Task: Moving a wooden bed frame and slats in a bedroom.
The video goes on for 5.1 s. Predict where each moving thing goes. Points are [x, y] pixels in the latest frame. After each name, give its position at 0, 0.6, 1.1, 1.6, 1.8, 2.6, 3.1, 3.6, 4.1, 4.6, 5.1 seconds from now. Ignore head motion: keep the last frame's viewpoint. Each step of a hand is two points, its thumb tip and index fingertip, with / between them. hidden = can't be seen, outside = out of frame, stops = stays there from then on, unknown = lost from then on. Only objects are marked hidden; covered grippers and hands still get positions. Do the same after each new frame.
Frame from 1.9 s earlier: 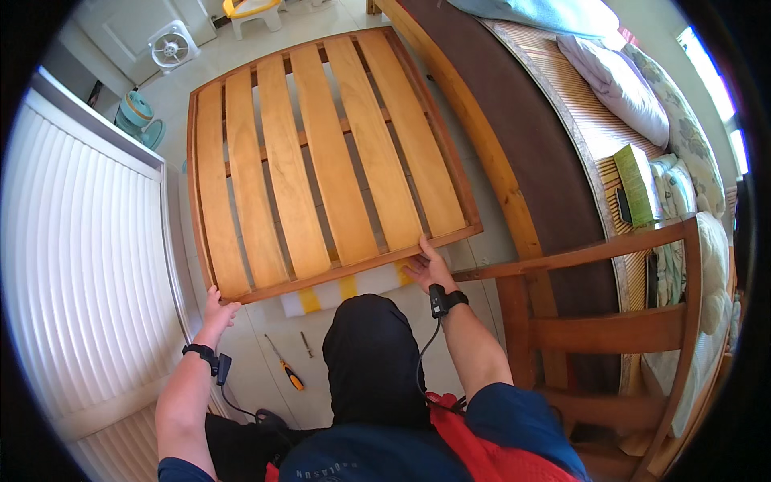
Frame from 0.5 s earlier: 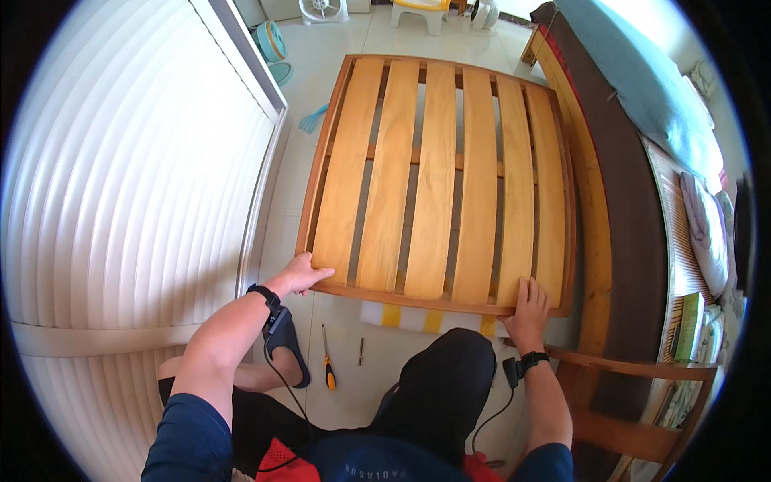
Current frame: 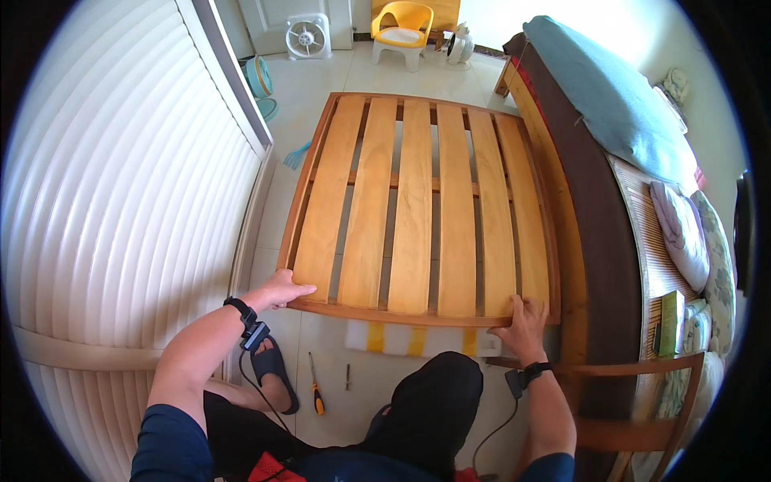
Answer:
wooden slatted bed frame: [417, 195] [440, 163] [481, 70] [450, 24] [460, 22] [417, 28] [410, 54] [412, 60] [438, 46] [469, 34] outside
left hand: [314, 288]/[300, 290] [310, 255]/[283, 257] [295, 83]/[265, 101] outside outside outside outside outside outside outside outside
right hand: [494, 330]/[516, 296] [553, 303]/[573, 265] [637, 167]/[646, 134] [598, 39]/[607, 42] [580, 21]/[584, 28] [569, 5]/outside [580, 19]/outside [576, 10]/outside [566, 12]/outside [550, 12]/outside [554, 21]/outside

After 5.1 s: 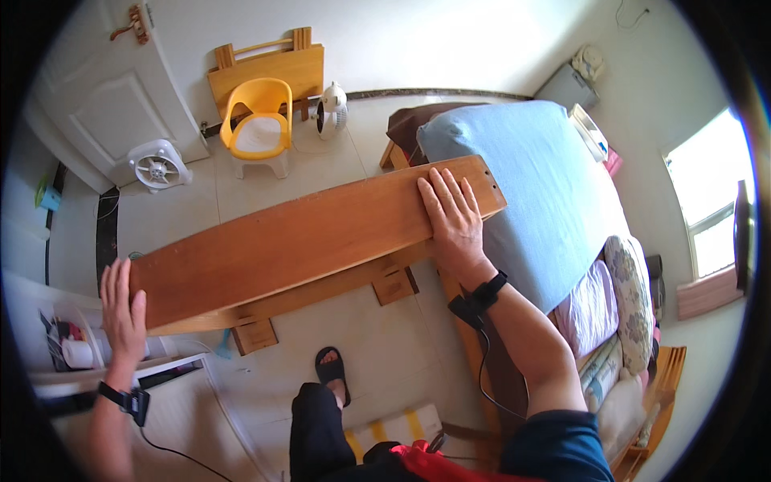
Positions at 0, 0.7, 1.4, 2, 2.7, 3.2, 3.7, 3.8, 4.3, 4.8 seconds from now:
wooden slatted bed frame: [316, 259] [316, 248] [361, 232] [382, 213] [345, 235] [351, 264] [392, 317] [403, 322] [445, 354] [460, 344]
left hand: [136, 294]/[124, 262] [138, 305]/[120, 269] [323, 288]/[313, 188] [313, 285]/[318, 185] [302, 287]/[315, 200] [294, 295]/[338, 218] [341, 315]/[409, 273] [364, 317]/[433, 281] [437, 353]/[502, 334] [469, 358]/[525, 349]
right hand: [434, 215]/[425, 180] [433, 232]/[422, 182] [488, 225]/[479, 192] [495, 217]/[490, 204] [470, 231]/[484, 215] [488, 304]/[502, 283] [496, 384]/[512, 374] [502, 391]/[518, 382] [512, 438]/[518, 435] [507, 456]/[518, 454]

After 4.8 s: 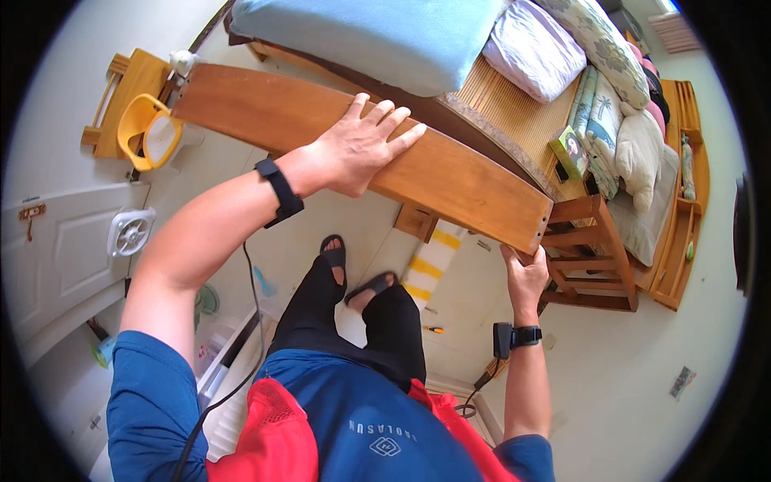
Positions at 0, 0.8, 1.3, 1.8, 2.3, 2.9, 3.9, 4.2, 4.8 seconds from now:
wooden slatted bed frame: [359, 157] [384, 191] [389, 155] [398, 148] [391, 151] [394, 187] [347, 173] [341, 183] [388, 205]
left hand: [365, 166]/[418, 126] [366, 143]/[383, 128] [430, 225]/[441, 219] [473, 235]/[492, 212] [496, 239]/[512, 227] [501, 226]/[511, 211] [502, 246]/[518, 221] [489, 240]/[502, 220] [492, 227]/[505, 218]
right hand: [506, 247]/[523, 241] [514, 235]/[540, 227] [527, 239]/[547, 234] [533, 250]/[545, 243] [528, 247]/[543, 240] [496, 229]/[530, 216] [509, 245]/[542, 234] [499, 236]/[529, 222] [496, 230]/[526, 218]

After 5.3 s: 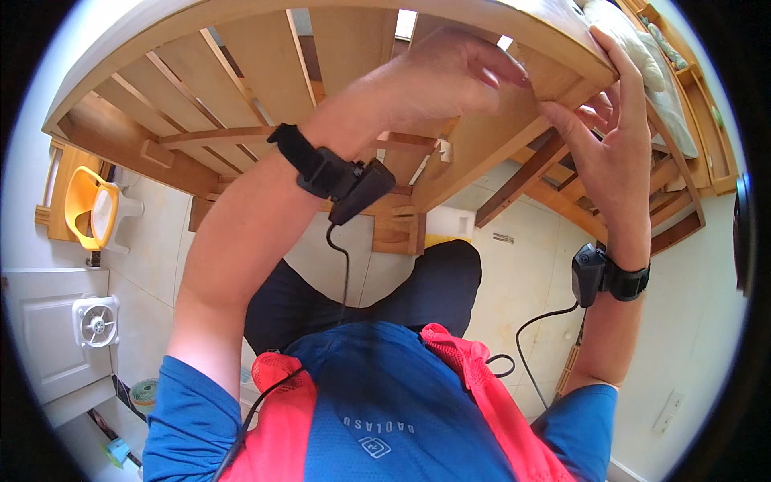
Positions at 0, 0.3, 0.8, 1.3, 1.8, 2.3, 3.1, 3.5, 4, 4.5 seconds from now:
wooden slatted bed frame: [271, 127] [265, 125] [260, 131] [256, 120] [256, 116] [228, 137] [136, 155] [124, 140] [168, 112] [186, 137]
left hand: [495, 107]/[514, 81] [476, 99]/[500, 78] [506, 108]/[541, 87] [520, 107]/[541, 46] [454, 113]/[464, 94] [90, 139]/[76, 153] [66, 101]/[39, 109] [66, 88]/[39, 102] [57, 118]/[56, 82] [132, 17]/[152, 3]
right hand: [546, 106]/[593, 33] [546, 103]/[591, 29] [552, 106]/[596, 32] [553, 118]/[597, 48] [551, 122]/[578, 56] [612, 113]/[626, 50] [574, 50]/[583, 12] [541, 46]/outside [545, 82]/[583, 6] [452, 59]/outside

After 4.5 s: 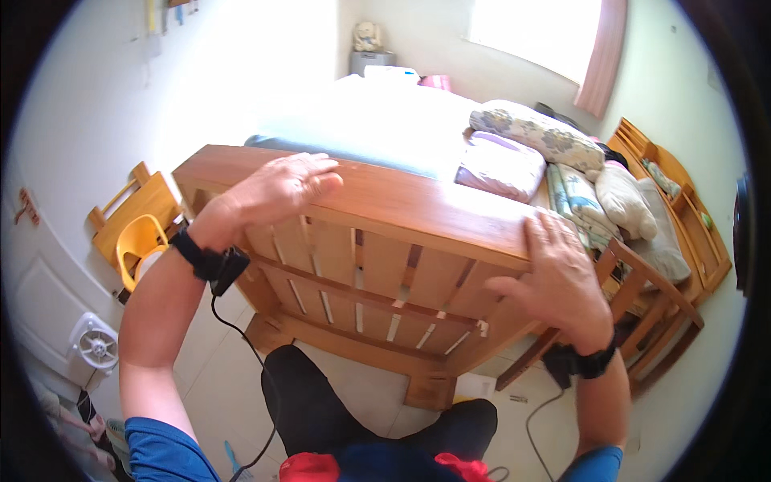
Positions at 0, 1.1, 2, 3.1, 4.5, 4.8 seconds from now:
wooden slatted bed frame: [355, 287] [344, 296] [369, 288] [377, 291] [339, 287] [337, 289]
left hand: [333, 182]/[327, 165] [401, 193]/[390, 163] [266, 146]/[249, 141] [194, 153]/[189, 159] [203, 155]/[199, 156] [204, 152]/[201, 155]
right hand: [502, 279]/[539, 218] [548, 236]/[562, 209] [585, 218]/[580, 217] [582, 250]/[573, 237] [608, 253]/[605, 243] [606, 253]/[602, 242]

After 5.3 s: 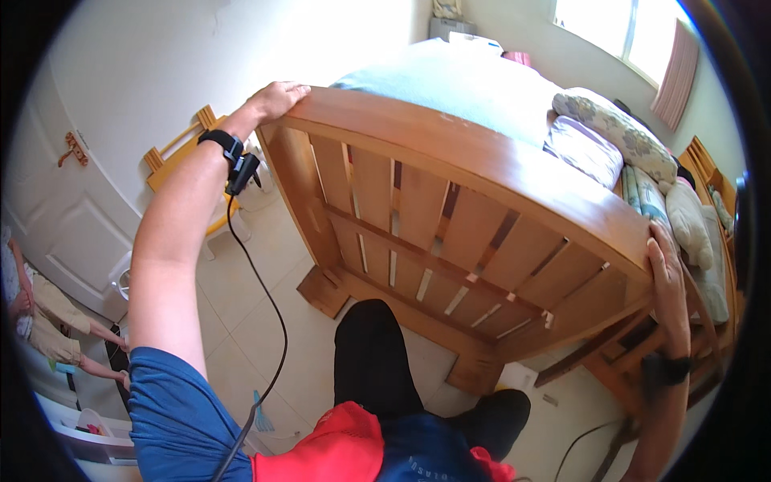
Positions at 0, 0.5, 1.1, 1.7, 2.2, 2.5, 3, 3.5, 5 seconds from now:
wooden slatted bed frame: [428, 255] [435, 262] [468, 271] [454, 267] [342, 224] [344, 217] [329, 198] [259, 116] [256, 135]
left hand: [304, 87]/[296, 82] [291, 86]/[281, 97] [330, 92]/[325, 96] [381, 106]/[378, 106] [230, 137]/[235, 143] [212, 153]/[215, 164] [223, 147]/[229, 161] [203, 142]/[203, 131] [117, 220]/[123, 250]
right hand: [655, 245]/[656, 228] [652, 234]/[650, 216] [635, 237]/[630, 214] [640, 214]/[631, 198] [480, 53]/[471, 54] [441, 46]/[440, 54] [451, 44]/[450, 52] [427, 25]/[424, 29] [437, 29]/[474, 51]

